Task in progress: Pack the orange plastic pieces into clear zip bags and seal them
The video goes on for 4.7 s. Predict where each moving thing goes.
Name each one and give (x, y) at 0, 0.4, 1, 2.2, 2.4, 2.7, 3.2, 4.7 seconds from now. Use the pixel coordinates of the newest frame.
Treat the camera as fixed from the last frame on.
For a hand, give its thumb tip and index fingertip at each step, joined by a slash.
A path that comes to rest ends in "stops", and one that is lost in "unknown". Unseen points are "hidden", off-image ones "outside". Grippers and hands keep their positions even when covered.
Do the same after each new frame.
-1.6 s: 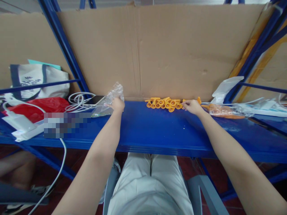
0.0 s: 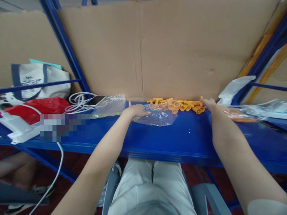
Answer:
clear zip bag with colorful header: (154, 116) (155, 116) (149, 116) (148, 115) (147, 115) (145, 117) (145, 116) (149, 114)
orange plastic horn piece: (201, 101) (198, 99) (193, 97) (175, 110) (175, 111) (176, 110) (175, 111) (160, 118)
left hand: (150, 113)/(143, 117) (150, 112)/(144, 116) (147, 112)/(140, 115) (151, 114)/(141, 115) (151, 113)/(148, 113) (161, 117)/(166, 114) (162, 118)/(165, 118) (140, 109)/(141, 112)

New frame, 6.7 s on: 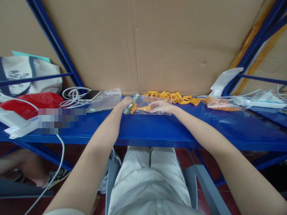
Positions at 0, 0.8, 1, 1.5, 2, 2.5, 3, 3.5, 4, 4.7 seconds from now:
orange plastic horn piece: hidden hidden hidden hidden (183, 100) (184, 96) (188, 89) (179, 100) (177, 102) (169, 103)
right hand: (150, 112)/(146, 108) (149, 112)/(145, 108) (149, 112)/(145, 107) (177, 96)/(173, 96) (179, 103)/(180, 101) (182, 93)/(185, 94) (185, 91)/(187, 91) (177, 99)/(177, 100) (179, 106)/(181, 105) (173, 104)/(174, 101)

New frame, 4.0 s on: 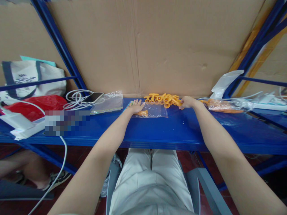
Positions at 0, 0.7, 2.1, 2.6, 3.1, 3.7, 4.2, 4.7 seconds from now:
clear zip bag with colorful header: (148, 110) (148, 110) (152, 111) (155, 112) (155, 111) (151, 110) stops
orange plastic horn piece: (178, 104) (170, 105) (152, 111) (152, 109) (152, 108) (148, 107) stops
right hand: (180, 108)/(182, 107) (174, 107)/(175, 103) (156, 113)/(156, 112) (155, 110)/(155, 109) (156, 108)/(154, 105) (173, 93)/(170, 93) (190, 102)/(191, 103) unknown

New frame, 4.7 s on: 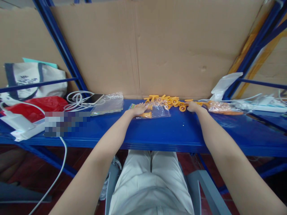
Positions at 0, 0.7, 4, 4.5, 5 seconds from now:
orange plastic horn piece: (187, 104) (180, 102) (151, 108) (153, 110) (154, 110)
left hand: (148, 105)/(147, 104) (148, 106)/(146, 104) (147, 98)/(150, 102) unknown

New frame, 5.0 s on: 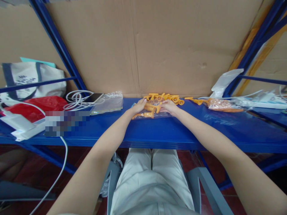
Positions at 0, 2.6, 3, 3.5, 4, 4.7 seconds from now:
orange plastic horn piece: (154, 108) (147, 108) (148, 108) (148, 108) (149, 109) (152, 108)
right hand: (158, 107)/(161, 104) (151, 111)/(147, 109) (150, 114)/(147, 114) (151, 113)/(146, 111) (151, 115)/(147, 114) (181, 95)/(178, 94)

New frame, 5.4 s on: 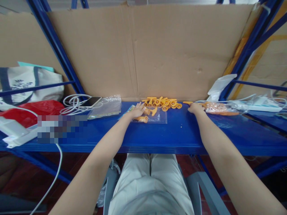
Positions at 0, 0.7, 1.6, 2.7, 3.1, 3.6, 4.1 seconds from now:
orange plastic horn piece: (191, 104) (185, 107) (157, 112) (148, 112) (146, 111) stops
left hand: (145, 107)/(144, 103) (144, 107)/(144, 103) (143, 104)/(142, 100) (136, 99)/(132, 103) (137, 103)/(134, 104) (138, 105)/(136, 103) (139, 106)/(137, 104)
right hand: (189, 107)/(190, 105) (191, 107)/(192, 104) (161, 113)/(160, 113) (156, 115)/(157, 118) (154, 116)/(151, 114) (171, 101)/(168, 100) (180, 108)/(175, 104)

